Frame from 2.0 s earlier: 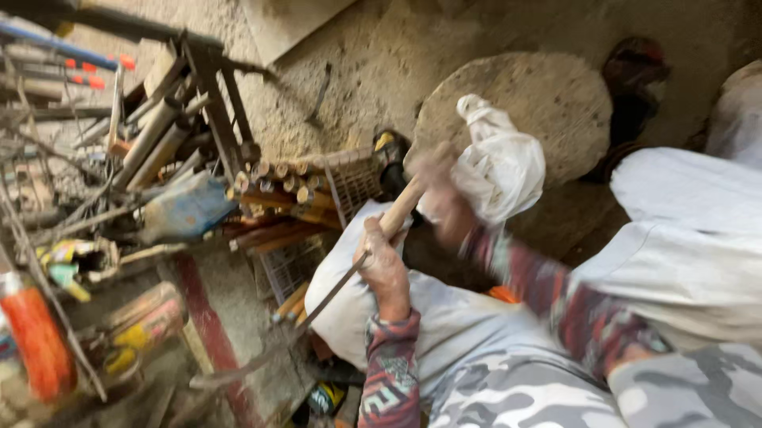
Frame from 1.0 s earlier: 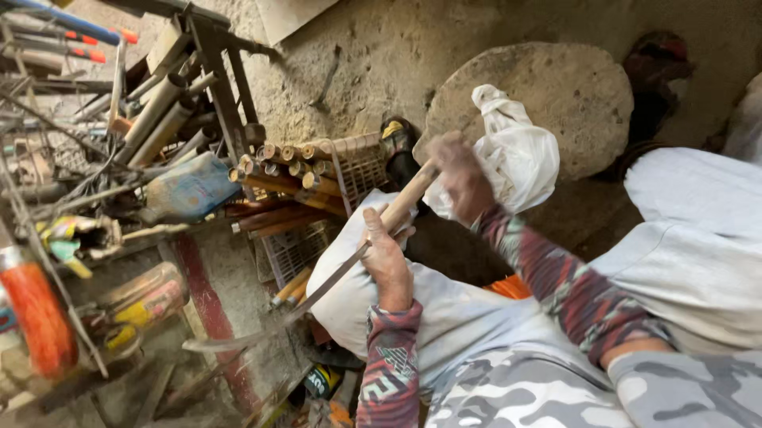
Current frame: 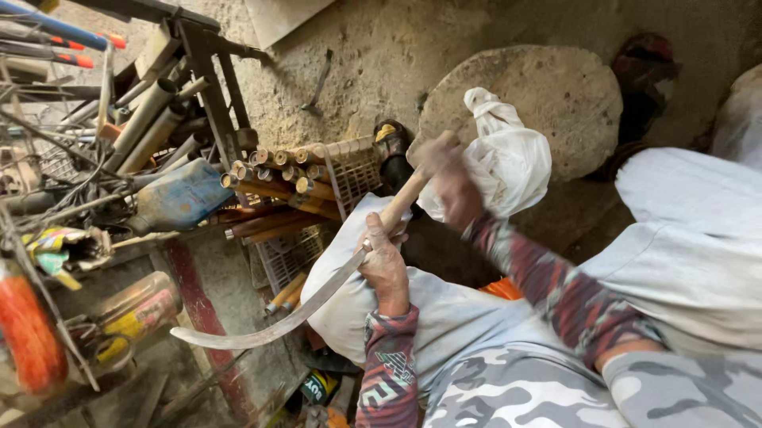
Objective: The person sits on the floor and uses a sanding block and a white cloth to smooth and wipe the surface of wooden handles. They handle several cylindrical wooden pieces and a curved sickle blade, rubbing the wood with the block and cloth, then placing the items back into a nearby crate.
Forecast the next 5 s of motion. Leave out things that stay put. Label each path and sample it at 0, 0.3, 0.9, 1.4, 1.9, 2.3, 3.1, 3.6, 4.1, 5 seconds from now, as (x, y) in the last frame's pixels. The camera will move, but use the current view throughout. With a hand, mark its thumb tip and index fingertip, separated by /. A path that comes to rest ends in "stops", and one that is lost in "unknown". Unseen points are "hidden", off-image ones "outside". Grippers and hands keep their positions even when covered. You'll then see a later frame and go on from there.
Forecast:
curved sickle with pale wooden handle: (356, 259) (356, 254) (356, 257) (359, 258) (357, 255) (358, 256) (358, 252) (354, 237) (298, 138) outside
reddish-brown sanding pad: (436, 155) (402, 194) (445, 145) (430, 157) (432, 155) (426, 157) (436, 159) (468, 134) (475, 128) (484, 120)
left hand: (373, 219)/(389, 217) (372, 211)/(393, 220) (373, 216)/(378, 208) (375, 218)/(384, 211) (370, 214)/(386, 211) (374, 213)/(381, 209) (393, 226)/(380, 198) (382, 215)/(368, 191) (329, 109)/(329, 95) outside
right hand: (430, 191)/(418, 159) (416, 217)/(401, 184) (449, 164)/(441, 134) (424, 197)/(414, 165) (425, 193)/(418, 176) (422, 194)/(412, 168) (435, 195)/(416, 165) (476, 156)/(465, 120) (410, 172)/(408, 145) (495, 101)/(505, 63)

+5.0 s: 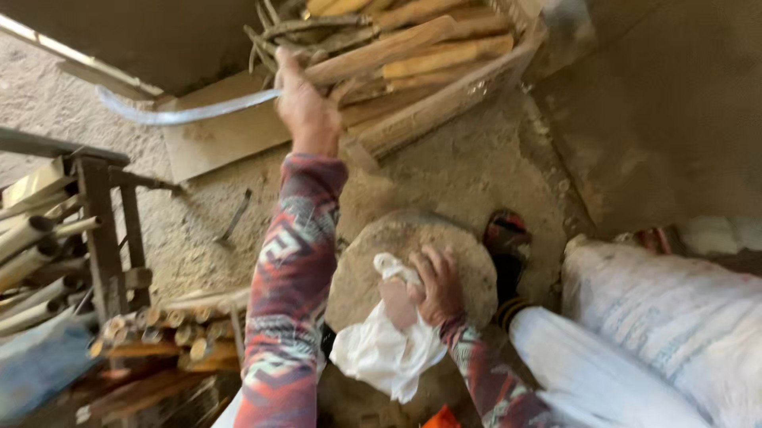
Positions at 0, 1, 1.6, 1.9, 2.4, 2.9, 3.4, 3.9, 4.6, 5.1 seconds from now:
reddish-brown sanding pad: (399, 303) hidden (385, 328) stops
left hand: (277, 56)/(299, 54) (352, 331)/(338, 300) outside/(104, 422) (100, 389)/(59, 388) (125, 350)/(129, 349) (170, 364)/(136, 354) (166, 360)/(152, 348) (177, 331)/(153, 339) (158, 355)/(154, 355) outside
right hand: (408, 286)/(414, 255) (388, 312)/(396, 292) (413, 313)/(404, 295) (386, 356)/(380, 319) (382, 358)/(380, 321) (381, 358)/(379, 320) (382, 356)/(380, 319) (379, 356)/(379, 318) (381, 356)/(378, 318) (387, 357)/(385, 320)

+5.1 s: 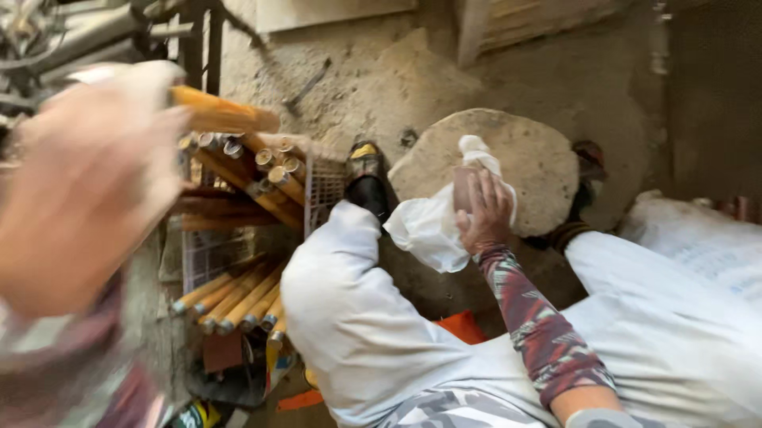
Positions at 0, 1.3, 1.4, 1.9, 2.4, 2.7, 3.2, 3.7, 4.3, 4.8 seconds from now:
reddish-brown sanding pad: (467, 188) (492, 181) (492, 182) (463, 222) (460, 208) (447, 221) (440, 222) (465, 170) stops
golden wooden handle with metal ferrule: (196, 109) (437, 188) (444, 193) (451, 232) (443, 226) (443, 224) (441, 223) (436, 233) stops
left hand: (185, 122)/(173, 107) (391, 221)/(396, 241) (401, 230)/(406, 252) (434, 278)/(433, 278) (429, 277)/(432, 270) (429, 276)/(431, 266) (429, 291)/(429, 268) (427, 292)/(427, 283) (433, 292)/(423, 283) (434, 290)/(430, 277)
right hand: (458, 214)/(473, 174) (500, 205)/(494, 176) (500, 209)/(492, 178) (459, 250)/(451, 216) (453, 239)/(445, 207) (455, 219)/(446, 189) (453, 233)/(445, 204) (450, 218)/(445, 187) (455, 204)/(450, 176) (453, 203)/(449, 175)

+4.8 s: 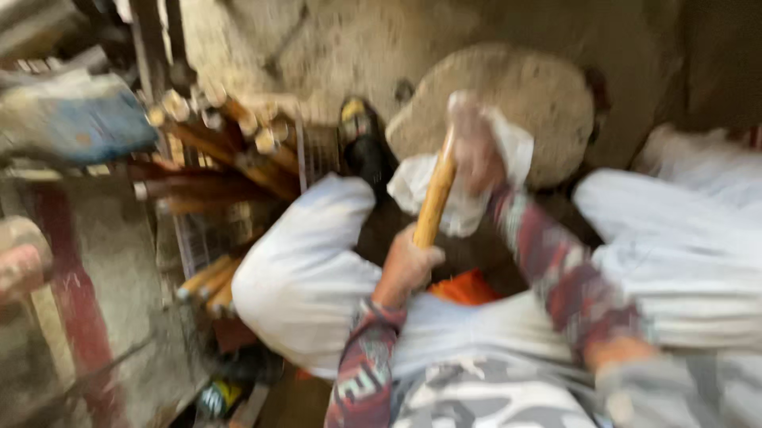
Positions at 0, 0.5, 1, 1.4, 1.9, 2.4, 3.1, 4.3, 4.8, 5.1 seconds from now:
reddish-brown sanding pad: (464, 117) (441, 191) (448, 171) (446, 168) (459, 122) (483, 104) hidden (503, 135) (473, 136) (472, 144)
golden wooden handle with metal ferrule: (438, 187) (446, 185) (441, 182) (442, 179) (438, 187) (450, 189) (475, 199) (445, 201) (421, 199) (422, 198)
left hand: (441, 254)/(436, 241) (446, 257)/(441, 247) (443, 256)/(436, 249) (444, 258)/(441, 248) (444, 258)/(436, 250) (446, 261)/(438, 251) (446, 301)/(446, 285) (408, 243)/(447, 269) (393, 233)/(441, 252) (394, 233)/(443, 256)
right hand: (455, 158)/(448, 127) (446, 163)/(437, 132) (450, 167)/(443, 138) (447, 171)/(439, 140) (452, 167)/(445, 138) (485, 121)/(479, 95) (503, 137)/(517, 119) (516, 140)/(503, 130) (484, 147)/(475, 121) (486, 148)/(476, 121)

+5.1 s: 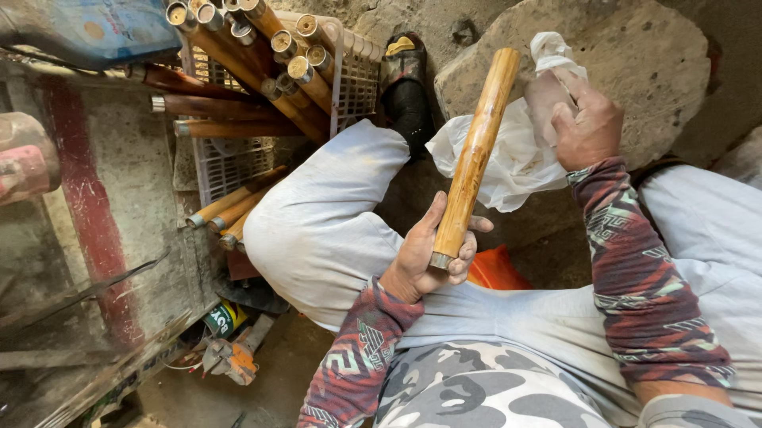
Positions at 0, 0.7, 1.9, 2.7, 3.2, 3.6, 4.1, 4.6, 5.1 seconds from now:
curved sickle with pale wooden handle: hidden hidden hidden hidden hidden hidden outside (542, 166) (552, 167)
golden wooden handle with metal ferrule: (474, 158) (455, 173) (437, 172) (462, 139) (438, 126) (453, 129) (464, 135) (471, 227) (465, 268)
left hand: (434, 193)/(486, 228) (397, 207)/(430, 222) (430, 161)/(447, 146) (441, 117)/(466, 129) (447, 142)/(441, 133) (472, 135)/(455, 119) (490, 180)/(474, 124) (500, 277)/(486, 225) (495, 324)/(473, 257)
right hand: (564, 107)/(559, 70) (470, 149)/(466, 116) (447, 237)/(461, 182) outside unknown

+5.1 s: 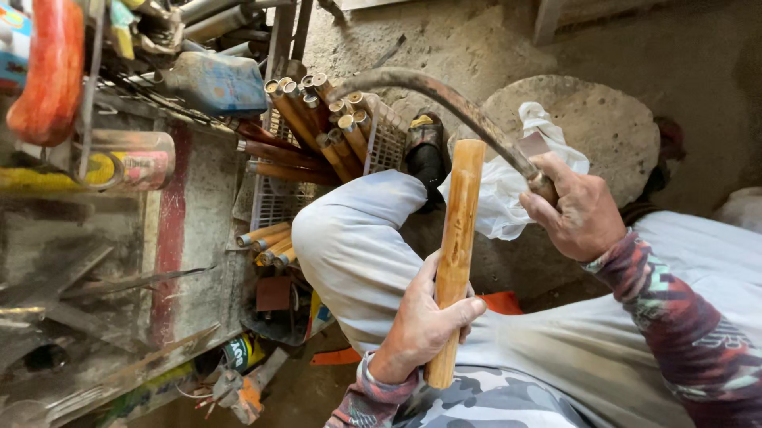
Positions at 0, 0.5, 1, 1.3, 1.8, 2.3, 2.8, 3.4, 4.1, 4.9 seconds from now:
curved sickle with pale wooden handle: (530, 174) (516, 181) (492, 201) (489, 209) (489, 205) (476, 231) (479, 243) (486, 219) (492, 216) (502, 210)
golden wooden handle with metal ferrule: (456, 256) (455, 266) (451, 267) (446, 269) (444, 270) (443, 271) (445, 274) stops
left hand: (480, 304)/(465, 251) (477, 315)/(461, 258) (473, 318)/(455, 258) (470, 316)/(451, 257) (466, 317)/(451, 263) (460, 326)/(455, 276) (458, 328)/(452, 274) (454, 334)/(451, 279) (456, 335)/(454, 281) (462, 328)/(453, 285)
right hand: (523, 195)/(527, 167) (513, 205)/(521, 192) (507, 213)/(508, 199) (504, 219)/(501, 199) (499, 218)/(499, 195) (492, 256)/(479, 219) (499, 254)/(490, 219) (509, 234)/(505, 211) (508, 236)/(505, 211) (509, 229)/(500, 225)

